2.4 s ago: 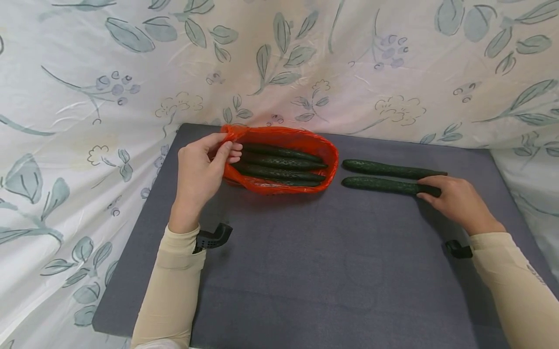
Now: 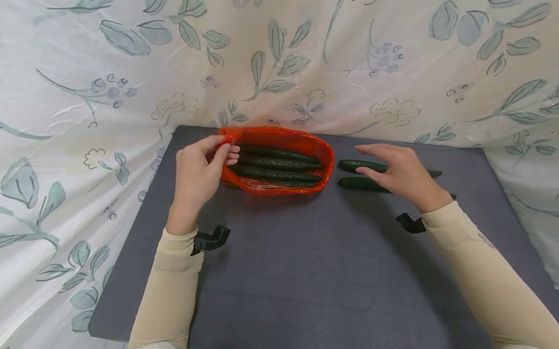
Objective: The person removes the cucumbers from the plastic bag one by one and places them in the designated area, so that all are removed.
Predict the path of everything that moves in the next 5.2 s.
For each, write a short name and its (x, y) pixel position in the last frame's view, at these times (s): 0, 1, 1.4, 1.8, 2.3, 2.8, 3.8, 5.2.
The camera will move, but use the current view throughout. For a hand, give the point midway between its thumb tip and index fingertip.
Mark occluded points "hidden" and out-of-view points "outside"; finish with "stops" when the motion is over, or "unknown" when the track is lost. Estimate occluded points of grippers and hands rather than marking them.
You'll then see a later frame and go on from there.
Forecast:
right hand: (360, 161) (332, 165) (324, 166) (316, 168) (307, 170) (302, 173) (295, 182) (296, 190)

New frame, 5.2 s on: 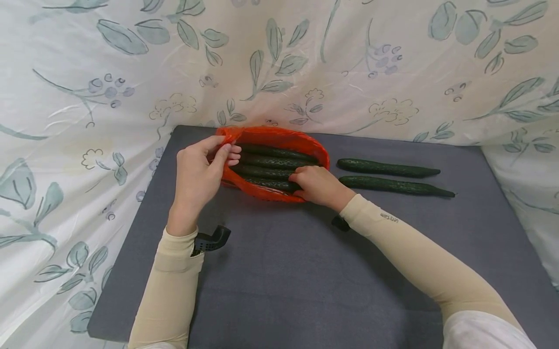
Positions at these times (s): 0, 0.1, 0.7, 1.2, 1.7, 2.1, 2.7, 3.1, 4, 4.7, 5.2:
dark green cucumber: (274, 184) (274, 184) (274, 182) (272, 179) (273, 175) (274, 171) (280, 167) (287, 167) (304, 168) (319, 169) (329, 170)
right hand: (295, 190) (294, 190) (295, 187) (294, 181) (297, 176) (299, 171) (309, 167) (318, 169) (339, 170) (357, 170) (369, 172)

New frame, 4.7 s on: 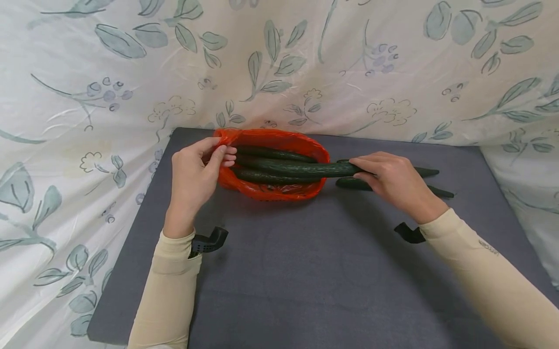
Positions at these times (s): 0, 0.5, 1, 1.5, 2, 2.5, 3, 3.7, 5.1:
dark green cucumber: (317, 170) (328, 171) (340, 173) (355, 181) (370, 186) (378, 188) (384, 193) (394, 197) (391, 207)
right hand: (355, 171) (367, 172) (383, 176) (400, 186) (416, 190) (424, 193) (432, 197) (442, 204) (434, 210)

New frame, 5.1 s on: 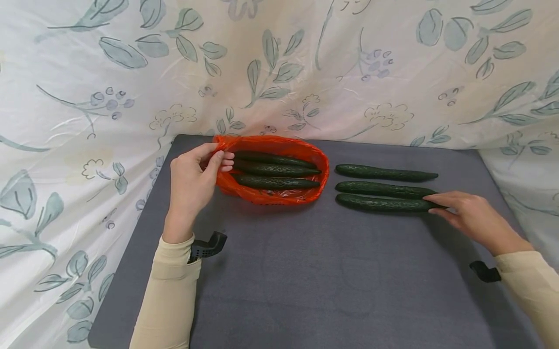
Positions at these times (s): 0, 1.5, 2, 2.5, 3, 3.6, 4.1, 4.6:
right hand: (433, 207) (428, 208) (427, 195) (411, 181) (390, 174) (365, 169) (350, 169) (333, 168)

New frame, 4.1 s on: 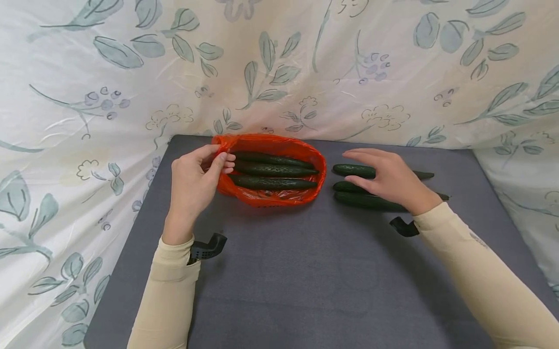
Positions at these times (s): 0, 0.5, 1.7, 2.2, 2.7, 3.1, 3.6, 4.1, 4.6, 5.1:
right hand: (347, 169) (331, 168) (303, 172) (295, 177) (292, 181) (290, 183) (290, 186) (288, 185) (288, 185) (287, 179)

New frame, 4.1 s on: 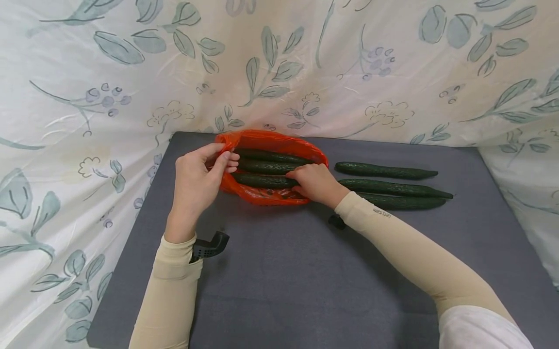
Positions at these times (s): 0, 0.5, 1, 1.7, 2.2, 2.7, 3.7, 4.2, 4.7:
dark green cucumber: (275, 181) (275, 181) (274, 179) (273, 170) (272, 168) (275, 168) (285, 168) (292, 168) (302, 168)
right hand: (291, 183) (290, 182) (289, 177) (289, 171) (290, 170) (301, 169) (322, 169) (330, 170) (342, 170)

